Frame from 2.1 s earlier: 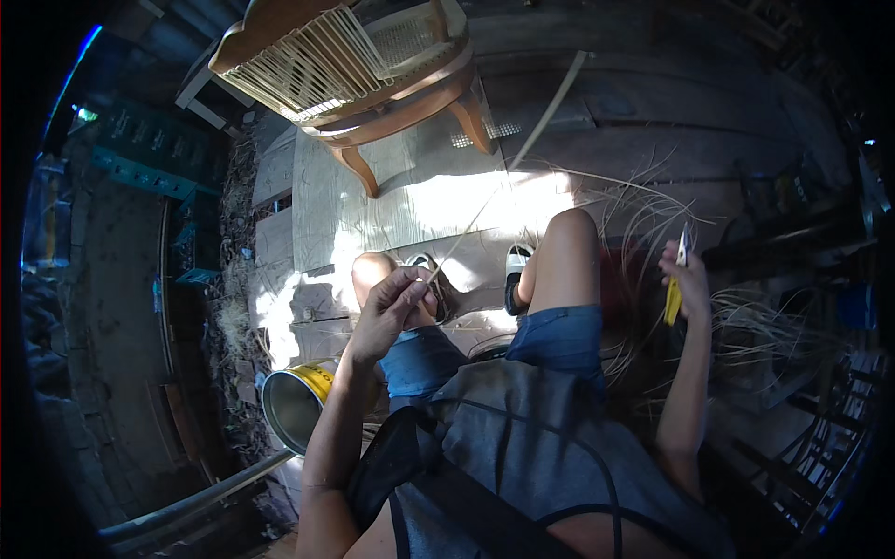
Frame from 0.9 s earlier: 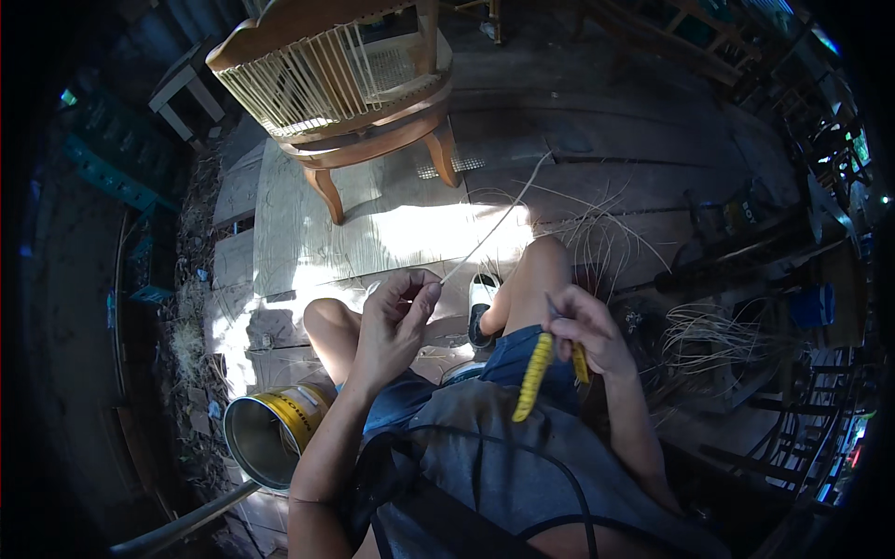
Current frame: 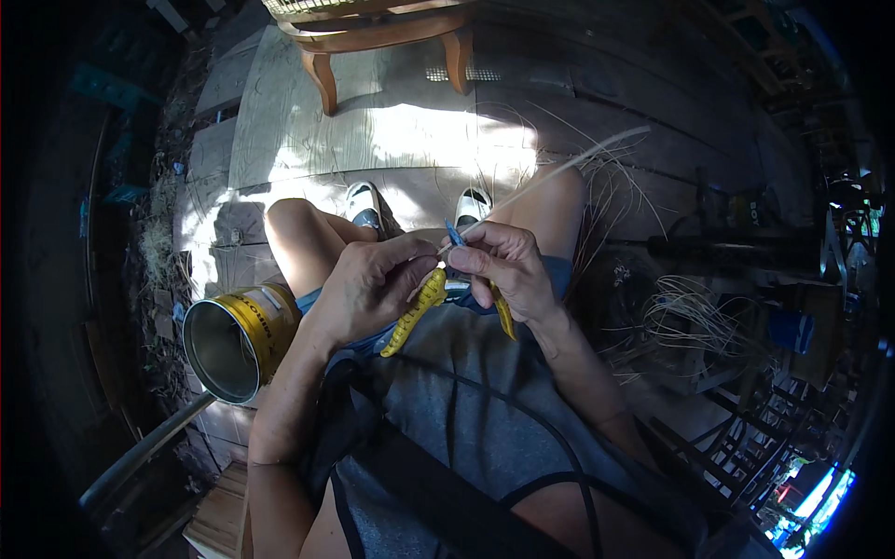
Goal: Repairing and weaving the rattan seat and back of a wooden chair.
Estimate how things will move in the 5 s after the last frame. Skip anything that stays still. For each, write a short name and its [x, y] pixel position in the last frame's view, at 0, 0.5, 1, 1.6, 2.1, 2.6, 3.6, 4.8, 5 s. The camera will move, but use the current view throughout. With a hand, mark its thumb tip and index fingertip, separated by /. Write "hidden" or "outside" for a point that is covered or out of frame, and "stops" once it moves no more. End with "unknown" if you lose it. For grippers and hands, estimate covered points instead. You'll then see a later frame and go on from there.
yellow-handled snips: [459, 278] [477, 265] [515, 227] [458, 297] [444, 307] [459, 282] [499, 281] [462, 285] [475, 281]
long thin rattan strip: [515, 196] [518, 207] [488, 228] [478, 227] [469, 246] [522, 201] [454, 167] [495, 214] [497, 219]
left hand: [431, 270]/[434, 260] [389, 323]/[394, 315] [360, 339]/[365, 336] [411, 280]/[419, 282] [426, 293]/[430, 295] [393, 327]/[399, 325] [398, 239]/[405, 245] [407, 290]/[411, 291] [408, 295]/[409, 299]
right hand: [457, 256]/[446, 249] [488, 240]/[478, 233] [527, 206]/[522, 207] [470, 274]/[445, 253] [445, 290]/[436, 290] [465, 270]/[455, 270] [500, 244]/[481, 213] [457, 260]/[455, 266] [471, 251]/[462, 256]

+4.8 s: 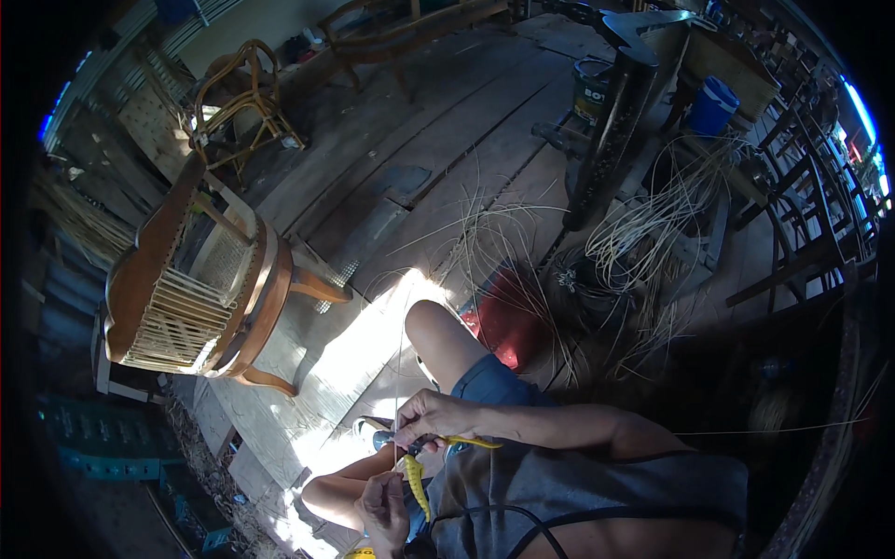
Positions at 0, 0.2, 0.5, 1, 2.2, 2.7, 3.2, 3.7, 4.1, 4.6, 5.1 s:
yellow-handled snips: [420, 450] [422, 442] [422, 414] [437, 264] [408, 462] [403, 329] [417, 465] [413, 443] [420, 321] [415, 406] [409, 473]
long thin rattan strip: [397, 391] [398, 396] [402, 419] [384, 376] [389, 419] [382, 396] [395, 419] [392, 419] [392, 368] [392, 409] [388, 421]
left hand: [394, 480]/[400, 477] [393, 483]/[399, 484] [399, 514]/[405, 513] [386, 504]/[394, 502] [395, 478]/[401, 475] [383, 498]/[394, 499] [395, 469]/[400, 465] [394, 503]/[401, 502] [387, 483]/[397, 482] [396, 472]/[405, 472] [392, 471]/[400, 471]
right hand: [399, 441]/[404, 444] [400, 430]/[401, 435] [405, 402]/[409, 407] [416, 262]/[412, 264] [390, 452]/[396, 456] [387, 324]/[379, 326] [396, 454]/[399, 461] [392, 430]/[396, 436] [402, 325]/[395, 329] [391, 391]/[395, 404] [389, 463]/[395, 464]

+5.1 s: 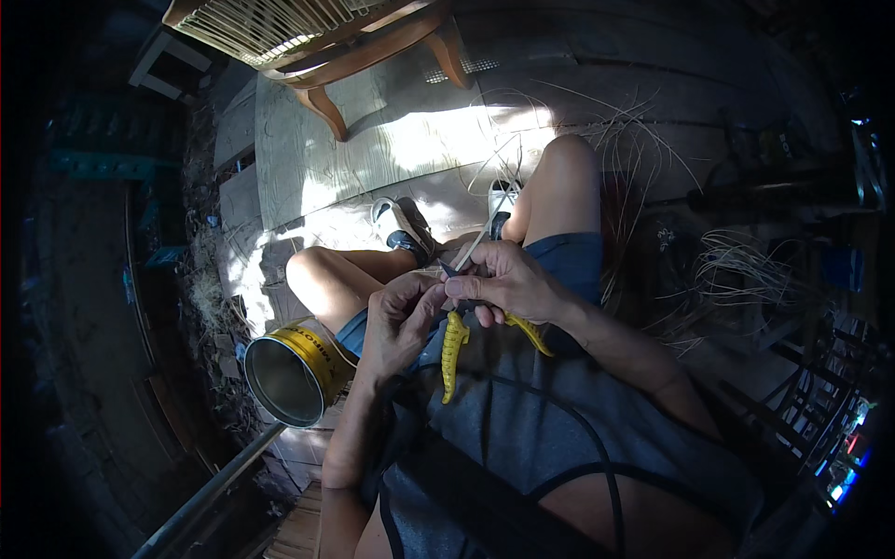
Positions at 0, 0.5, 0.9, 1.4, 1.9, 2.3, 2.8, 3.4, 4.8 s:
yellow-handled snips: [464, 306] [484, 279] [569, 160] [464, 294] [586, 115] [451, 316] [464, 292] [524, 220] [465, 338]
long thin rattan strip: [482, 232] [486, 228] [479, 239] [479, 224] [484, 198] [469, 230] [476, 232] [483, 233] [487, 269]
left hand: [442, 289]/[447, 294] [436, 309]/[440, 303] [405, 331]/[411, 332] [438, 286]/[442, 289] [389, 327]/[396, 328] [429, 303]/[435, 306] [418, 330]/[422, 328] [381, 377]/[384, 378] [421, 378]/[424, 373]
right hand: [453, 281]/[452, 284] [470, 261]/[472, 262] [569, 132]/[558, 130] [454, 261]/[446, 267] [580, 88]/[568, 89] [441, 296]/[426, 288] [451, 274]/[453, 282] [513, 195]/[514, 207] [455, 317]/[452, 324]

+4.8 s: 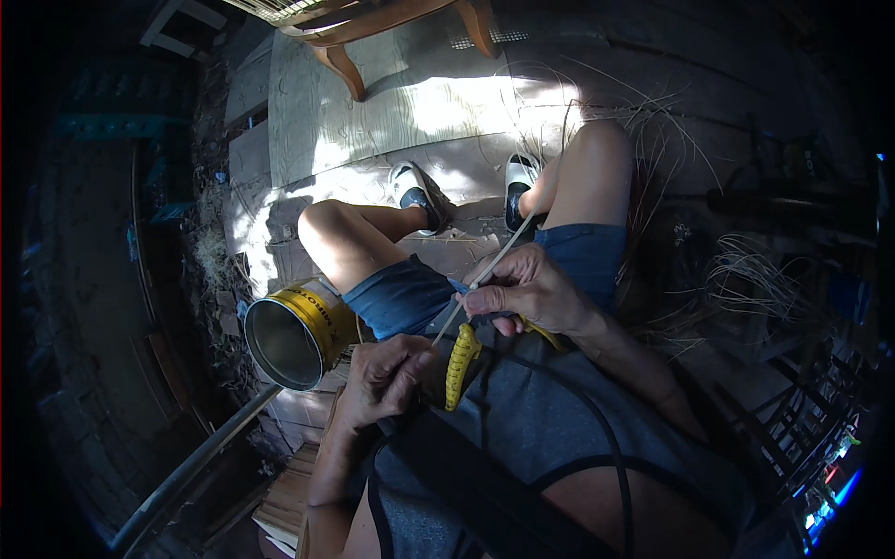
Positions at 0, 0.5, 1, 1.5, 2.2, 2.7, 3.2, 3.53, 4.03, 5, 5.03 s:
yellow-handled snips: [478, 320] [477, 310] [477, 312] [543, 239] [477, 309] [564, 211] [572, 182] [479, 289] [480, 326] [490, 305] [485, 286]
long thin rattan strip: [506, 249] [504, 239] [498, 242] [496, 242] [504, 224] [509, 231] [509, 189] [495, 206] [507, 230] [475, 226] [483, 223]
left hand: [428, 356]/[431, 351] [408, 375]/[411, 371] [395, 393]/[399, 391] [389, 367]/[393, 366] [450, 312]/[453, 305] [429, 331]/[428, 331] [432, 291]/[438, 296] [448, 299]/[452, 299] [446, 329]/[451, 325] [440, 275]/[444, 281] [451, 272]/[455, 276]
right hand: [470, 298]/[465, 303] [470, 294]/[464, 298] [474, 296]/[462, 290] [542, 214]/[524, 208] [474, 290]/[465, 290] [578, 184]/[561, 177] [562, 163]/[535, 154] [464, 269]/[464, 277] [466, 308]/[465, 307] [504, 244]/[473, 223] [483, 266]/[453, 252]

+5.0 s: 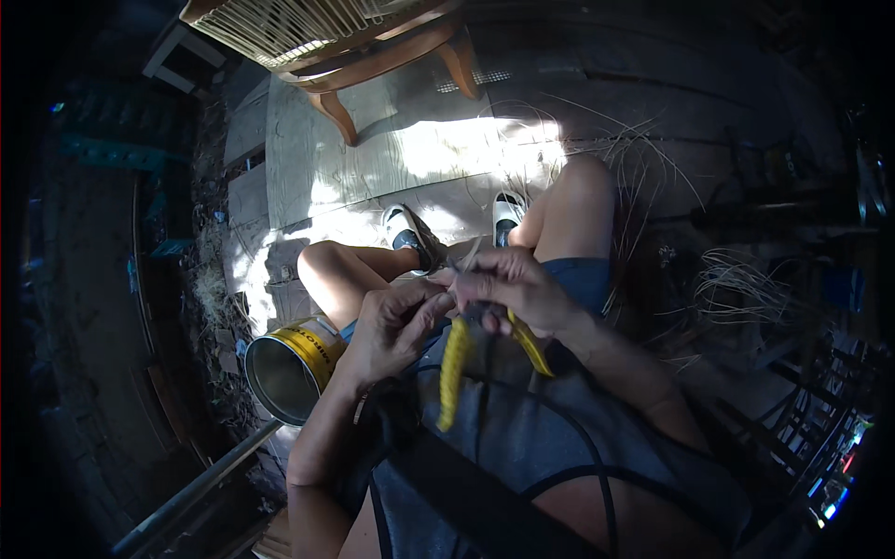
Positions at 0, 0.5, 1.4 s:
yellow-handled snips: [473, 313] [474, 325] [525, 258]
long thin rattan strip: [470, 256] [486, 238] [492, 263]
left hand: [442, 301]/[446, 306] [444, 315]/[448, 317] [393, 395]/[396, 390]
right hand: [470, 294]/[444, 283] [462, 299]/[450, 294] [518, 231]/[511, 234]

